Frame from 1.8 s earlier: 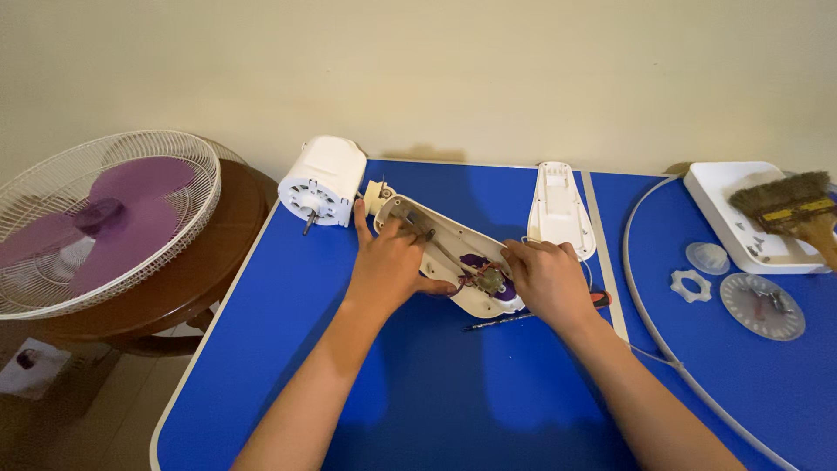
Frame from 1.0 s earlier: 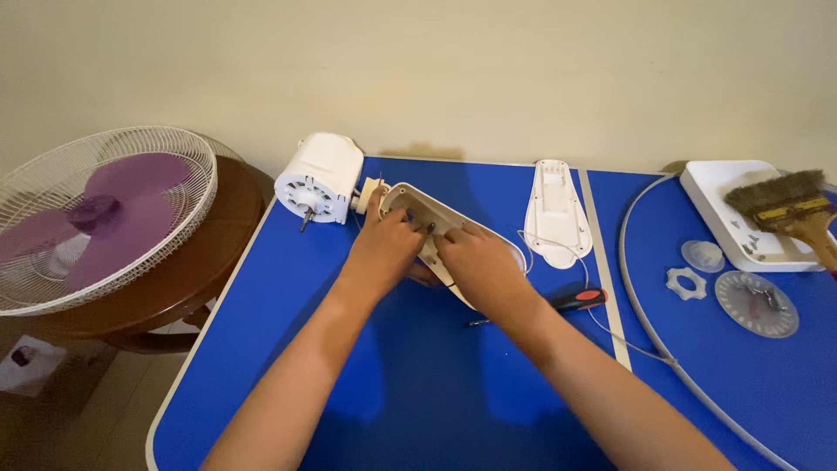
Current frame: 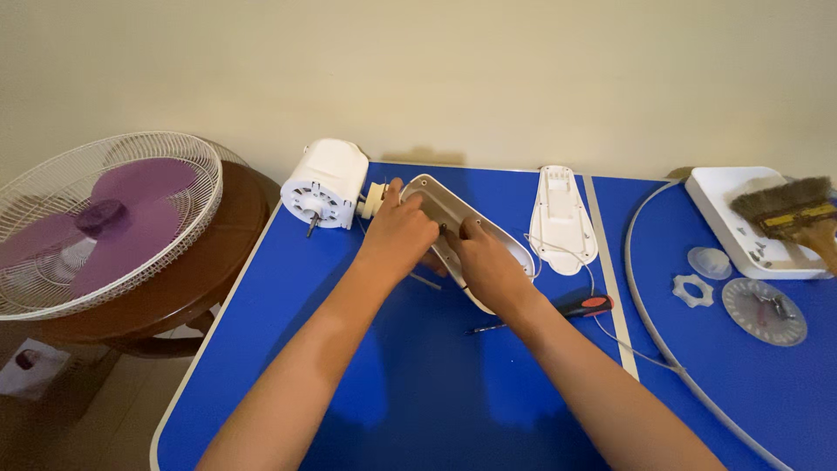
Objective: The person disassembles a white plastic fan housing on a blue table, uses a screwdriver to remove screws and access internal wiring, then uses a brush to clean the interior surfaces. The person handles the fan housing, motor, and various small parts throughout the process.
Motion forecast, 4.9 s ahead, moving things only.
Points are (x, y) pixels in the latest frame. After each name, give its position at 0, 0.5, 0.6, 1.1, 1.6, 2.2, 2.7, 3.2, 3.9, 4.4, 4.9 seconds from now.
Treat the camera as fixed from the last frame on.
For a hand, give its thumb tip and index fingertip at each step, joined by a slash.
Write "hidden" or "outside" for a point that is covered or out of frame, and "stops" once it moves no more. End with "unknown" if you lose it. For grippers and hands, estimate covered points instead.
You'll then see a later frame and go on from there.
left hand: (433, 269)/(418, 242) (437, 268)/(423, 238) (437, 270)/(422, 240) (438, 268)/(419, 240) (438, 266)/(421, 240) (436, 266)/(419, 242) (435, 263)/(424, 246) (431, 267)/(427, 233) (435, 266)/(427, 235) (439, 272)/(432, 231) (421, 262)/(413, 227)
right hand: (463, 253)/(444, 229) (468, 254)/(450, 230) (467, 255)/(450, 228) (467, 258)/(451, 226) (467, 257)/(452, 226) (465, 259)/(451, 231) (465, 255)/(460, 238) (589, 226)/(589, 219) (592, 230)/(592, 229) (514, 217)/(508, 205) (440, 224)/(431, 219)

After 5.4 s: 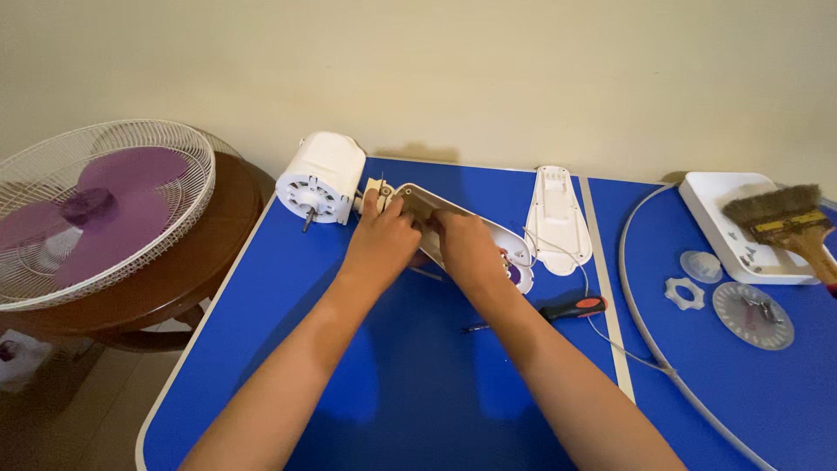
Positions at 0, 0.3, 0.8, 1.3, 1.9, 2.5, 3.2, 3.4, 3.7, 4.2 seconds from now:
right hand: (442, 225)/(430, 220) (443, 231)/(431, 220) (442, 228)/(433, 222) (444, 231)/(431, 225) (449, 232)/(432, 223) (453, 234)/(443, 225) (475, 241)/(467, 236) (475, 243)/(471, 240) (467, 245)/(465, 237) (541, 283)/(547, 264)

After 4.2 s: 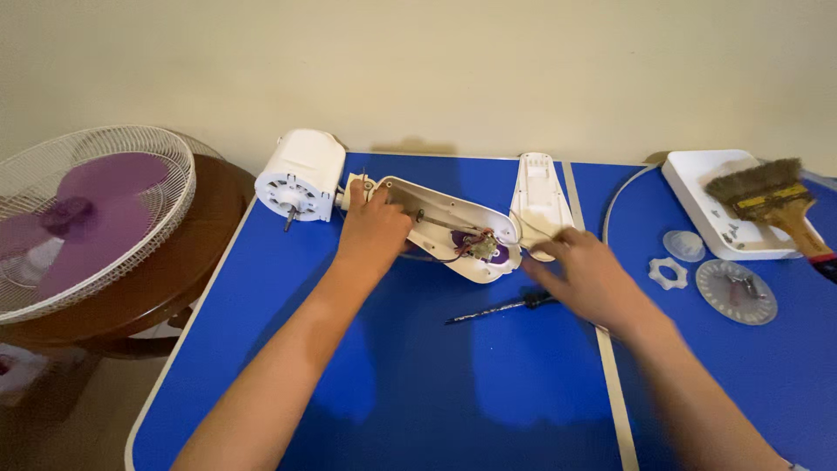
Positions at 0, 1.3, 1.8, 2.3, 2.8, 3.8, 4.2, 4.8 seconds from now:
red and black screwdriver: (523, 302) (482, 220) (477, 223) (462, 223) (456, 221) (444, 208) (451, 207) (437, 218)
right hand: (529, 270)/(535, 252) (528, 222)/(533, 205) (522, 225)/(529, 209) (502, 226)/(501, 210) (494, 234)/(487, 215) (480, 176)/(495, 164) (481, 182)/(523, 195) (475, 193)/(480, 180)

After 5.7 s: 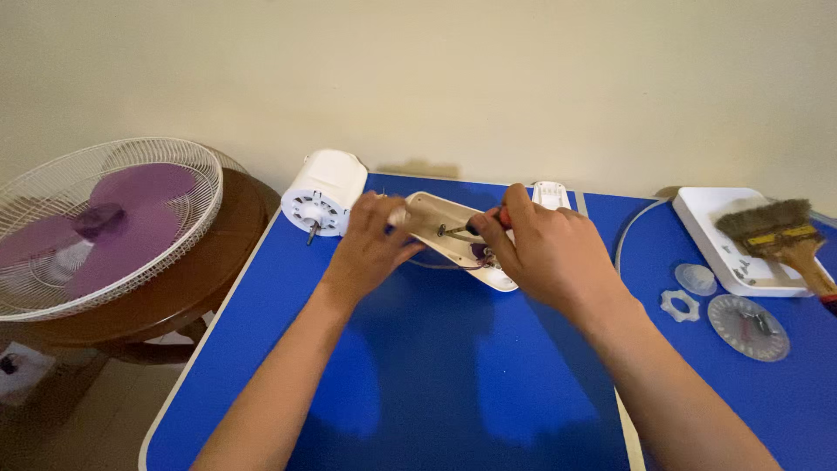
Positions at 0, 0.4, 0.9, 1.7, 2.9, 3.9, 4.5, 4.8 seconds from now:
white fan housing with attached motor: (455, 239) (455, 248) (450, 263) stops
red and black screwdriver: (477, 225) (484, 235) (482, 256) (471, 256) (479, 266) (480, 270) (480, 262) (480, 278)
left hand: (419, 250)/(413, 214) (431, 269)/(424, 209) (425, 279)/(414, 222) stops
right hand: (480, 218)/(510, 221) (490, 239)/(503, 207) (492, 248)/(527, 252) (487, 258)/(509, 256) (503, 264)/(540, 284) (495, 291)/(528, 284) (501, 278)/(523, 272) (491, 306)/(517, 281)

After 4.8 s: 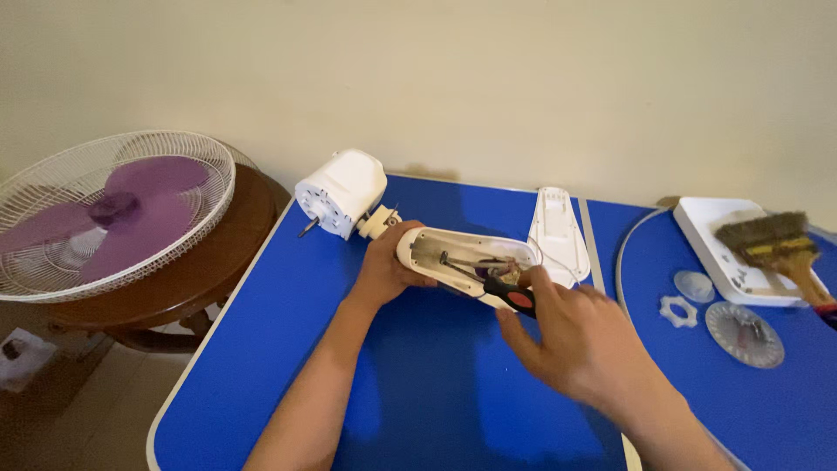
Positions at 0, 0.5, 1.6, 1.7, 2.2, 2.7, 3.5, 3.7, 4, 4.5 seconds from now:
right hand: (506, 314)/(532, 291) (503, 288)/(538, 303) (519, 300)/(539, 292) (515, 287)/(544, 290) (499, 312)/(510, 292) (504, 281)/(531, 307) (503, 294)/(529, 292) (509, 307)/(535, 305) (527, 316)/(512, 267) (514, 310)/(510, 269)

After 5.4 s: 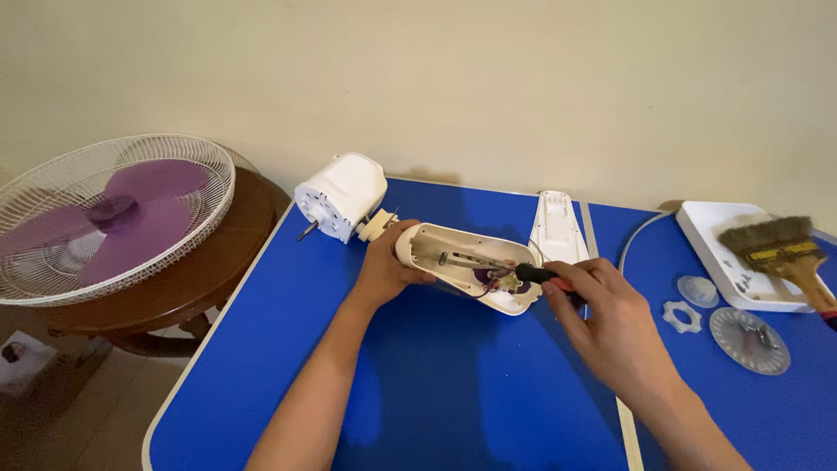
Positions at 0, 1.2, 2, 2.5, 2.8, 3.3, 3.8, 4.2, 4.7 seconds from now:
red and black screwdriver: (524, 272) (510, 264) (517, 263) (504, 256) (507, 255) (508, 260) (506, 257) (510, 257) (514, 260)
right hand: (550, 291)/(551, 267) (522, 259)/(541, 245) (558, 249)/(560, 271) (537, 270)/(547, 256) (548, 248)/(559, 271) (535, 262)/(548, 256) (537, 263)/(552, 244) (537, 262)/(550, 259) (547, 268)/(557, 241)

